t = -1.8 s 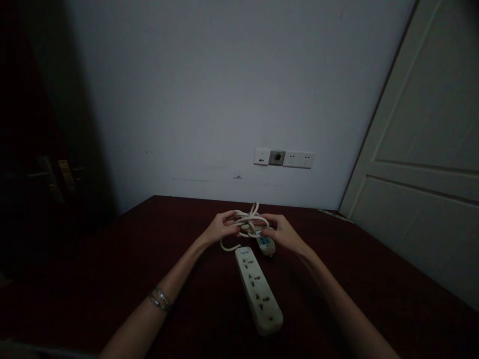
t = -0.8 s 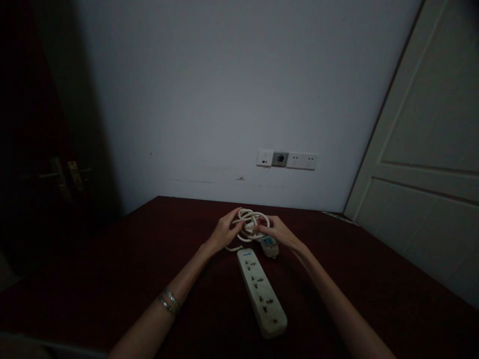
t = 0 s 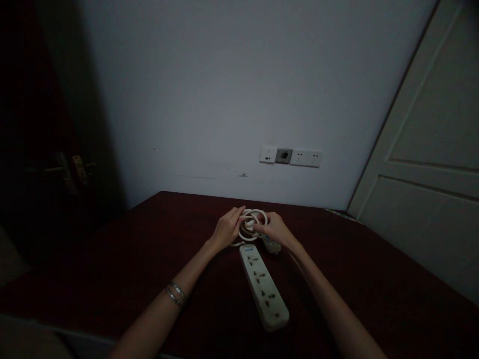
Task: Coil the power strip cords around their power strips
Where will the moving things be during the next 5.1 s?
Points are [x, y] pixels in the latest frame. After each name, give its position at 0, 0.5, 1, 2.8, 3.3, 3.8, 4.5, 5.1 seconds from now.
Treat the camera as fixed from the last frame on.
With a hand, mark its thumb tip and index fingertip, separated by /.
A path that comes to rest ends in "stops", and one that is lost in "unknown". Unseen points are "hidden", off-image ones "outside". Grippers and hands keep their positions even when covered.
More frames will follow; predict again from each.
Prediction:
white power strip with cream cord: [263, 283] [262, 285] [261, 286] [264, 286] [264, 287] [271, 330] [267, 289] [267, 291]
left hand: [244, 220]/[248, 207] [245, 219]/[248, 214] [244, 215]/[244, 218] [264, 207]/[263, 191] [245, 205]/[243, 196] unknown
right hand: [256, 226]/[256, 228] [254, 224]/[252, 223] [249, 221]/[252, 202] [263, 177]/[263, 169] [245, 170]/[246, 175] [239, 231]/[239, 206] [324, 144]/[312, 150] [274, 198]/[274, 218]

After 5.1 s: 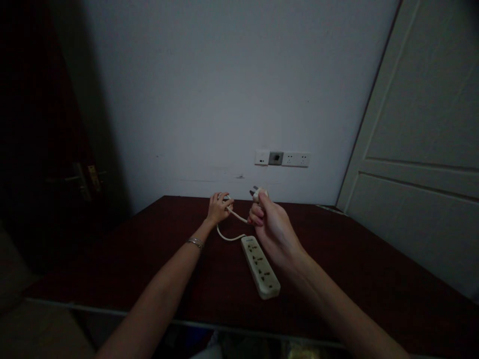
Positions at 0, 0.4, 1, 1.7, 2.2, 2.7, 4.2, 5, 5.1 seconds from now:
white power strip with cream cord: [260, 265] [260, 265] [260, 265] [261, 265] [261, 267] [261, 266] [274, 233] [248, 200] [247, 203]
left hand: [231, 206]/[234, 203] [235, 209]/[236, 206] [236, 206]/[239, 201] [242, 223]/[235, 195] [239, 234]/[242, 237] [230, 252]/[252, 231] unknown
right hand: [258, 189]/[259, 203] [271, 208]/[267, 217] [288, 182]/[288, 194] [331, 161]/[319, 162] [328, 195]/[330, 195] [310, 209]/[299, 187] [280, 138]/[277, 141] [271, 232]/[281, 210] [263, 238]/[268, 213]

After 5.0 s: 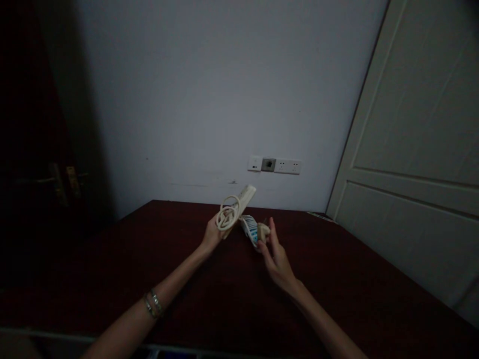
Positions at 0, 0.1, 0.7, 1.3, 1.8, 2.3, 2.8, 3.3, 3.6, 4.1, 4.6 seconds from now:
white power strip with cream cord: [239, 208] [238, 211] [232, 216] [232, 228] [235, 236] [234, 246] [233, 248] [237, 251] [235, 250] [235, 250] [241, 257]
left hand: [234, 222]/[230, 213] [235, 224]/[231, 213] [229, 231]/[220, 215] [231, 242]/[225, 234] [230, 240]/[226, 231] [233, 249]/[230, 244] [228, 237]/[231, 240] [232, 231]/[233, 239] [229, 231]/[231, 236] [230, 230]/[231, 235] [236, 233]/[237, 238]
right hand: [261, 243]/[272, 219] [253, 249]/[258, 222] [238, 234]/[235, 231] [235, 226]/[233, 221] [244, 221]/[241, 216] [248, 223]/[246, 220] [248, 222]/[245, 219] [256, 228]/[250, 228] [254, 228]/[252, 230] [251, 235]/[248, 237] [248, 241]/[245, 247]

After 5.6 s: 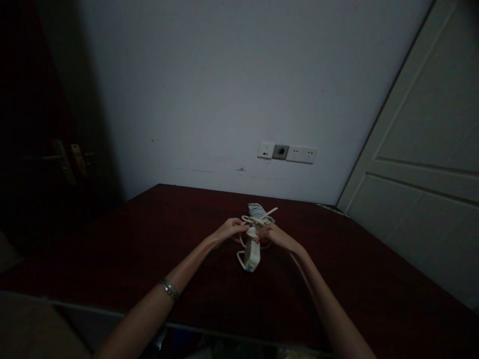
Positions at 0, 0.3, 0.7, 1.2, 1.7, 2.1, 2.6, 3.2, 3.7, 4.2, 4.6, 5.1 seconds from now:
white power strip with cream cord: [253, 247] [253, 246] [254, 246] [253, 246] [254, 246] [254, 242] [260, 241] [258, 233] [261, 212] [258, 214] [260, 214] [261, 217]
left hand: [250, 227]/[245, 228] [252, 230]/[245, 228] [254, 233]/[245, 228] [254, 229]/[249, 226] [253, 228]/[249, 227] [252, 226]/[253, 222] [255, 229]/[266, 221] [255, 222]/[259, 216] [252, 206]/[247, 200] [241, 213]/[245, 213] [245, 208]/[240, 211] [241, 214]/[242, 218]

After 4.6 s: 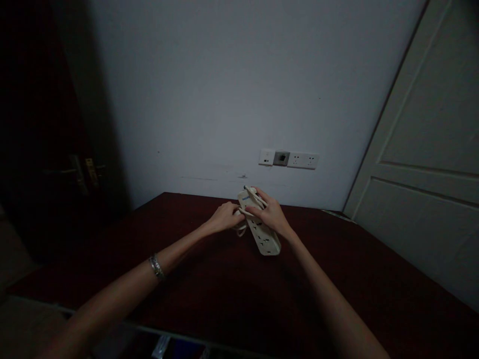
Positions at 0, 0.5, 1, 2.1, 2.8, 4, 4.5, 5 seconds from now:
white power strip with cream cord: [259, 222] [260, 225] [268, 230] [250, 239] [255, 246] [234, 225] [239, 231] [244, 237]
left hand: [244, 216]/[241, 219] [241, 223]/[242, 227] [239, 224]/[241, 229] [243, 215]/[242, 219] [233, 202]/[234, 209] unknown
right hand: [248, 208]/[249, 188] [249, 214]/[245, 194] [261, 210]/[258, 200] [244, 225]/[244, 217] [241, 222]/[241, 223] [234, 243]/[229, 239] [246, 220]/[245, 220] [247, 211]/[244, 217]

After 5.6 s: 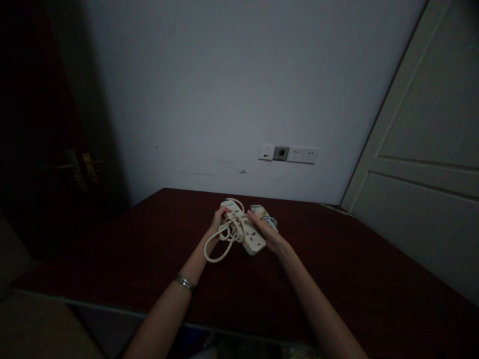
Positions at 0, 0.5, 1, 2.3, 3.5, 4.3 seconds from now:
white power strip with cream cord: [242, 226] [241, 223] [242, 204] [231, 208] stops
power strip with blue sockets: [266, 219] [266, 219] [266, 219] [266, 219] [264, 219] [263, 209]
left hand: [230, 211]/[236, 212] [230, 210]/[236, 212] [215, 203]/[226, 205] [211, 212]/[210, 212] unknown
right hand: [246, 212]/[242, 217] [246, 226]/[245, 224] [246, 206]/[245, 206] [228, 217]/[233, 215] [262, 231]/[275, 225] [267, 226]/[272, 209]

